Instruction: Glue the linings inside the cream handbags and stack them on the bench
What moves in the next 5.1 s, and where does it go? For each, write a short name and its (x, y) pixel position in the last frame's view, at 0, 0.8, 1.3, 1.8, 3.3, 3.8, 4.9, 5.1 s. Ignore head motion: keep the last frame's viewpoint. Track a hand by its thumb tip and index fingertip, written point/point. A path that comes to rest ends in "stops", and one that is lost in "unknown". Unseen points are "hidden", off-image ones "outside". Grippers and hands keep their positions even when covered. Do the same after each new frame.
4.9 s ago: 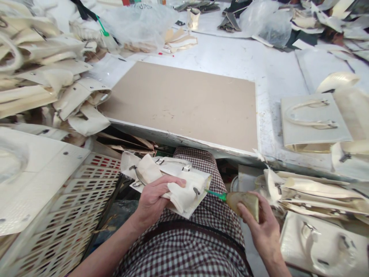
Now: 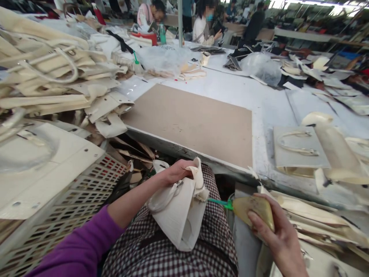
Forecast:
glue bottle with green nozzle: (252, 212) (244, 228) (248, 237) (256, 229) (249, 239) (276, 229) (235, 213) (237, 210)
cream handbag with lining: (179, 206) (180, 208) (182, 208) (184, 208) (182, 207) (177, 177) (167, 188) (167, 188)
left hand: (200, 175)/(190, 177) (201, 177)/(195, 179) (200, 177)/(197, 179) (201, 179)/(198, 180) (200, 177)/(197, 179) (182, 173)/(187, 171) (173, 189)/(177, 190) (174, 190)/(177, 191)
right hand: (251, 212)/(256, 198) (242, 229)/(244, 210) (246, 239)/(248, 218) (252, 230)/(259, 215) (251, 237)/(250, 220) (279, 229)/(276, 215) (233, 213)/(237, 202) (234, 212)/(240, 201)

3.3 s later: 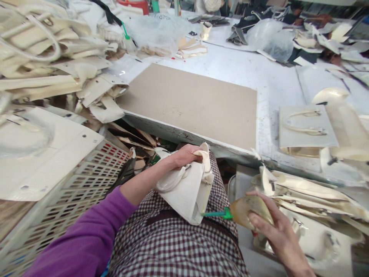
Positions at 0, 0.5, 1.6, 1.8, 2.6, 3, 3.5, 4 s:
glue bottle with green nozzle: (250, 212) (276, 204) (235, 191) (237, 189) (239, 194) (237, 200) (235, 207) (239, 208)
cream handbag with lining: (184, 187) (177, 158) (168, 169) (168, 169) (167, 175) stops
left hand: (201, 159)/(198, 161) (183, 153)/(188, 152) (174, 170)/(178, 171) (175, 170)/(179, 172) (173, 181)/(178, 182) stops
right hand: (252, 211)/(250, 197) (279, 204)/(276, 192) (234, 191)/(238, 181) (235, 190)/(241, 181) (236, 194)/(241, 185) (235, 195)/(237, 193) (235, 202)/(233, 198) (240, 202)/(238, 198)

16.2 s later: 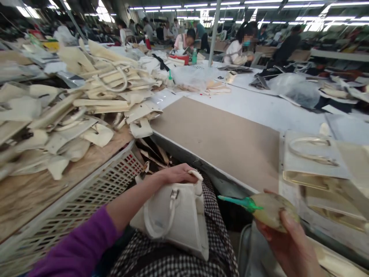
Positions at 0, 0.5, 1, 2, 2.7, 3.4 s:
glue bottle with green nozzle: (272, 211) (252, 216) (241, 209) (246, 220) (246, 221) (251, 219)
cream handbag with metal studs: (174, 214) (176, 214) (175, 216) (177, 216) (177, 214) (164, 198)
left hand: (196, 184)/(194, 185) (201, 182)/(196, 182) (198, 183)/(195, 183) (198, 185)/(196, 184) (199, 183)/(196, 184) (175, 178)/(180, 180)
right hand: (280, 211)/(267, 194) (250, 220)/(252, 202) (238, 209)/(241, 196) (243, 221)/(242, 202) (244, 225)/(242, 205) (250, 219)/(248, 202)

